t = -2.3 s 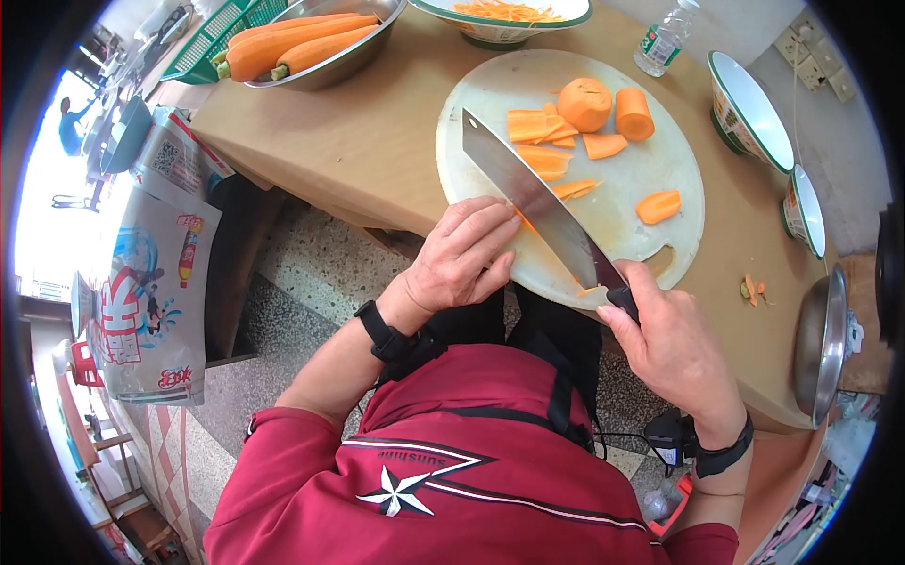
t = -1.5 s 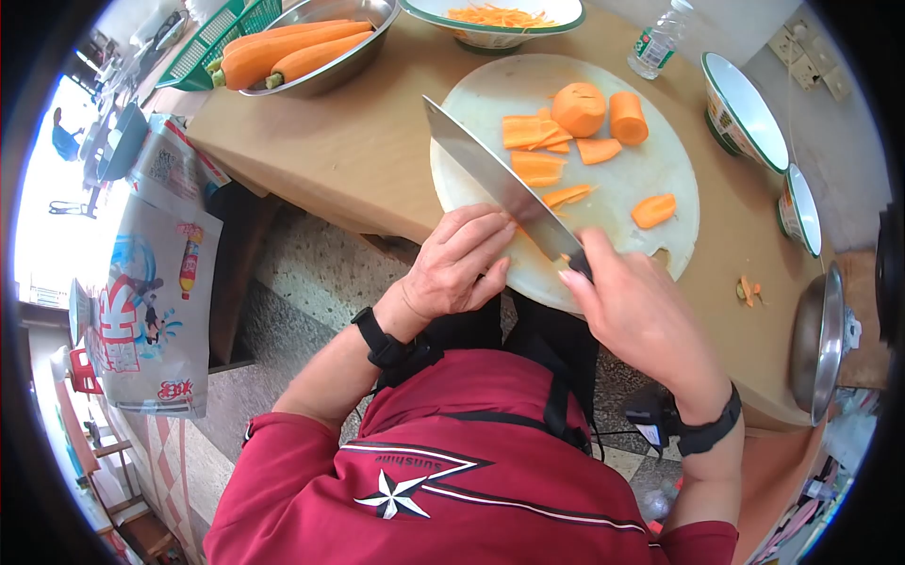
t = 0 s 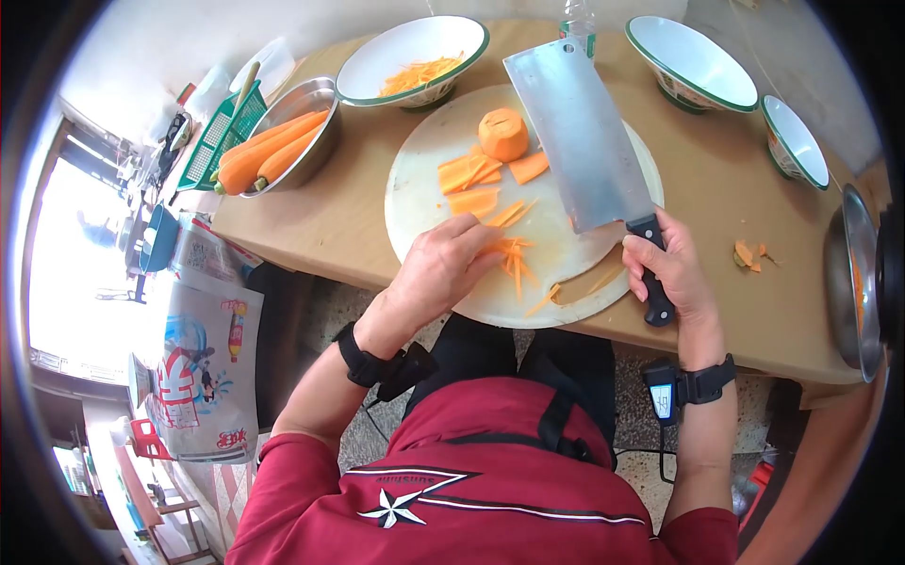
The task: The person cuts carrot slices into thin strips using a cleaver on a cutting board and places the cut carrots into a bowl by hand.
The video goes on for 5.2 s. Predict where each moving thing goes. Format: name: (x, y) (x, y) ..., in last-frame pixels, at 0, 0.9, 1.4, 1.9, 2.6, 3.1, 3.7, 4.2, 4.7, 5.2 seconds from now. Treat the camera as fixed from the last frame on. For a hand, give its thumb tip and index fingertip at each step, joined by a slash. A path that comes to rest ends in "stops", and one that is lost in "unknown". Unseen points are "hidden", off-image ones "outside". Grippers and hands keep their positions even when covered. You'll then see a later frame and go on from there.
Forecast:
cleaver with black handle: (591, 158) (585, 160) (585, 162) (584, 163) (583, 162) (581, 163) (578, 166) (577, 165) (585, 161) (560, 177)
bunch of thin carrot strips: (512, 258) (505, 256) (520, 254) (489, 237) (511, 228) stops
rectangular carrot slice: (474, 203) (474, 203) (474, 203) (474, 203) (475, 203) (475, 202) (457, 210) (484, 217) (489, 262) (491, 256)
narrow carrot sliver: (508, 215) (469, 215) (478, 207) stops
left hand: (494, 258)/(498, 238) (451, 220)/(450, 204) (536, 302)/(542, 250) (485, 263)/(478, 203) (491, 232)/(507, 195) (464, 222)/(467, 204) (437, 232)/(446, 216) (478, 230)/(490, 223) (457, 272)/(471, 257) (467, 267)/(473, 243)
right hand: (625, 235)/(617, 223) (622, 239)/(611, 219) (621, 240)/(613, 224) (620, 241)/(610, 224) (619, 243)/(609, 222) (618, 243)/(606, 217) (617, 244)/(606, 218) (616, 242)/(608, 225) (617, 242)/(613, 223) (603, 248)/(595, 226)

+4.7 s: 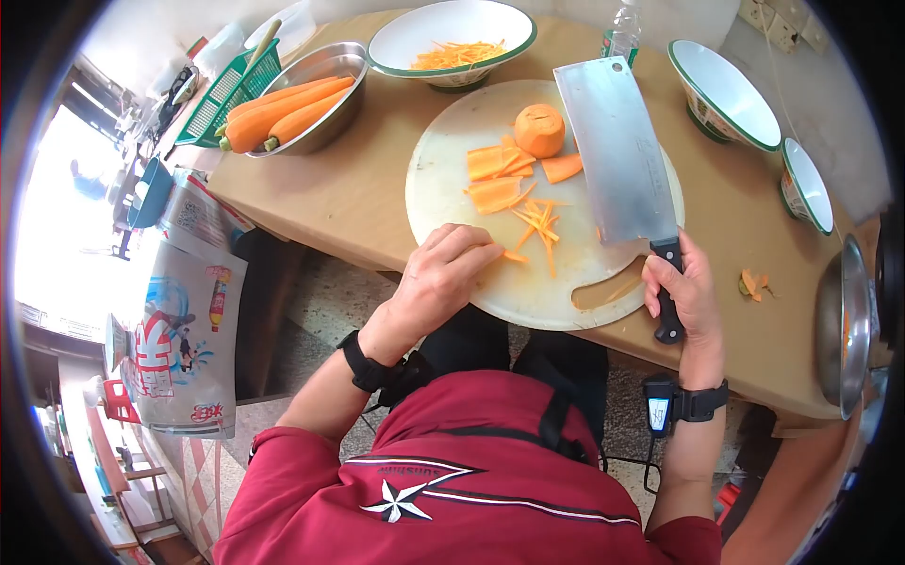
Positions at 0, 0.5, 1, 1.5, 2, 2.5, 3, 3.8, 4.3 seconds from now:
cleaver with black handle: (625, 172) (599, 183) (587, 222) (568, 234) stops
left hand: (479, 264)/(498, 250) (492, 260)/(503, 237) (379, 455)/outside (560, 397)/(595, 175) (598, 383)/(623, 201) (628, 365)/(648, 221) (651, 362)/(668, 235) (562, 505)/(655, 285) (456, 488)/(561, 273)
right hand: (646, 256)/(641, 237) (632, 260)/(624, 236) (637, 272)/(656, 242) (734, 372)/(789, 260) (761, 360)/(813, 251) (764, 354)/(810, 244) (785, 361)/(830, 254) (786, 401)/(817, 309) (729, 388)/(771, 270)

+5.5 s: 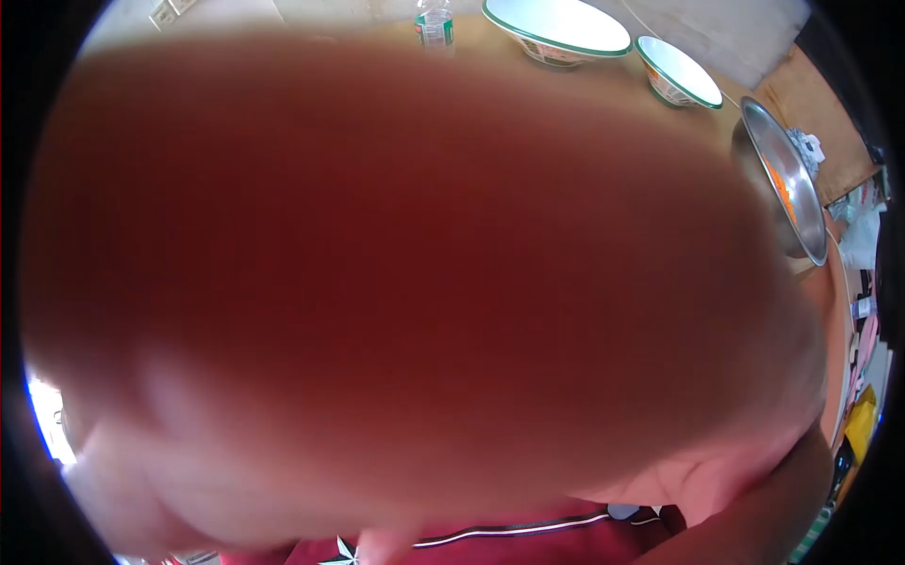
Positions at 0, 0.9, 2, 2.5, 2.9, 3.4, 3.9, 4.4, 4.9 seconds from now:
left hand: (215, 453)/(177, 246) (190, 486)/(163, 276) (132, 405)/(98, 339) unknown
right hand: (594, 361)/(571, 203) (589, 356)/(528, 209) (604, 207)/(587, 132) (536, 220)/(543, 176) (556, 196)/(559, 162) (546, 214)/(545, 186) (539, 222)/(542, 196) (525, 234)/(538, 198) (530, 254)/(540, 224)

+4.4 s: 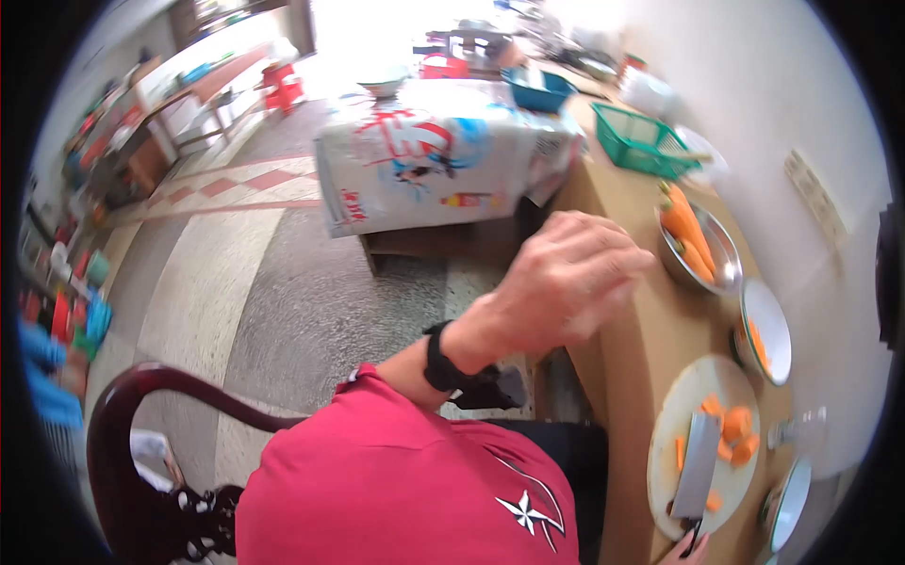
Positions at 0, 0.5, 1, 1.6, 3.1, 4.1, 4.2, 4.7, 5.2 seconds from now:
cleaver with black handle: (696, 472) (692, 473) (729, 477) (699, 463) (695, 457) (698, 442) stops
left hand: (621, 276)/(645, 259) (668, 441)/(685, 436) (665, 446)/(682, 449) (656, 440)/(680, 445) (659, 457)/(677, 454) unknown
right hand: (693, 530)/(705, 530) (678, 536)/(693, 536) (680, 544)/(702, 532) (678, 536)/(700, 521) (685, 516)/(692, 504) (688, 495)/(693, 492) (687, 500)/(691, 496) stops

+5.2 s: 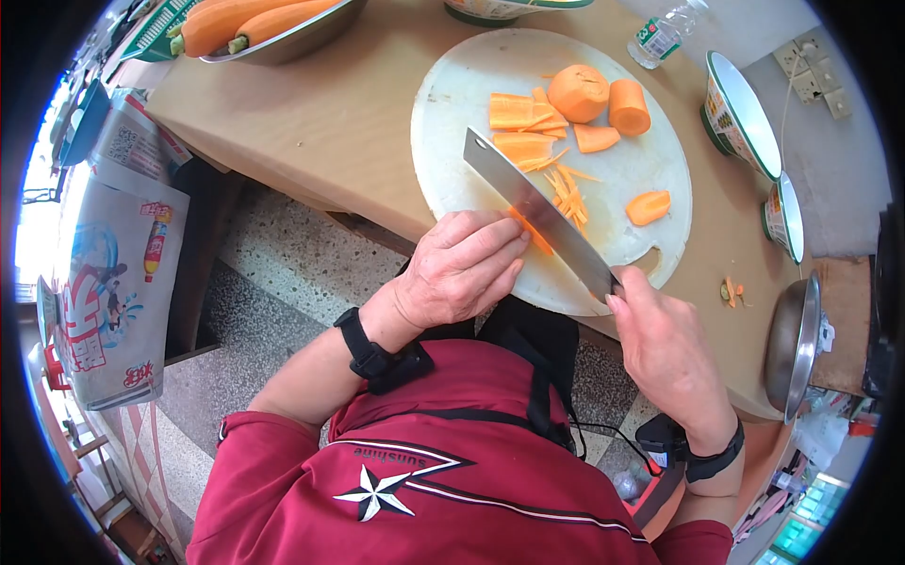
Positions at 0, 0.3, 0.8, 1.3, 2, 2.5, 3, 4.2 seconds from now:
cleaver with black handle: (543, 219) (502, 180) (545, 209) (540, 213) (544, 210) (544, 216) (497, 165) (522, 211)
right hand: (613, 304)/(620, 289) (580, 253)/(591, 248) (616, 295)/(617, 276) (609, 296)/(614, 280) (612, 292)/(620, 283) (613, 299)/(619, 282) (570, 234)/(579, 225) (599, 296)/(605, 281)

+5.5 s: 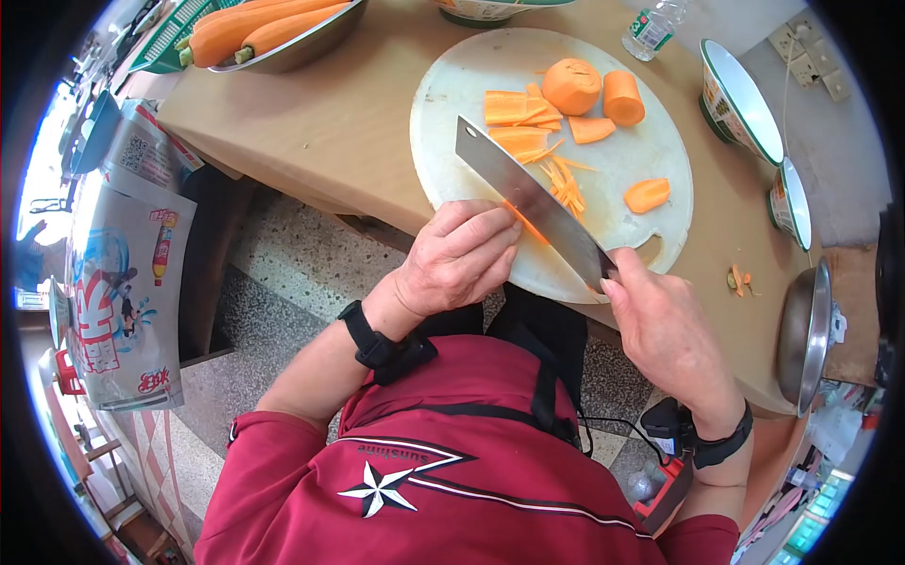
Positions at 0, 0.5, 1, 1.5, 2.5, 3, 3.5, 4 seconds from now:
cleaver with black handle: (537, 206) (498, 172) (506, 180) (531, 188) (530, 203) (466, 142) (545, 184) (541, 201)
right hand: (610, 287)/(618, 272) (569, 237)/(577, 218) (579, 252)/(588, 235) (595, 257)/(606, 242) (603, 285)/(611, 268) (535, 214)/(547, 199) (608, 262)/(617, 248) (607, 280)/(615, 268)

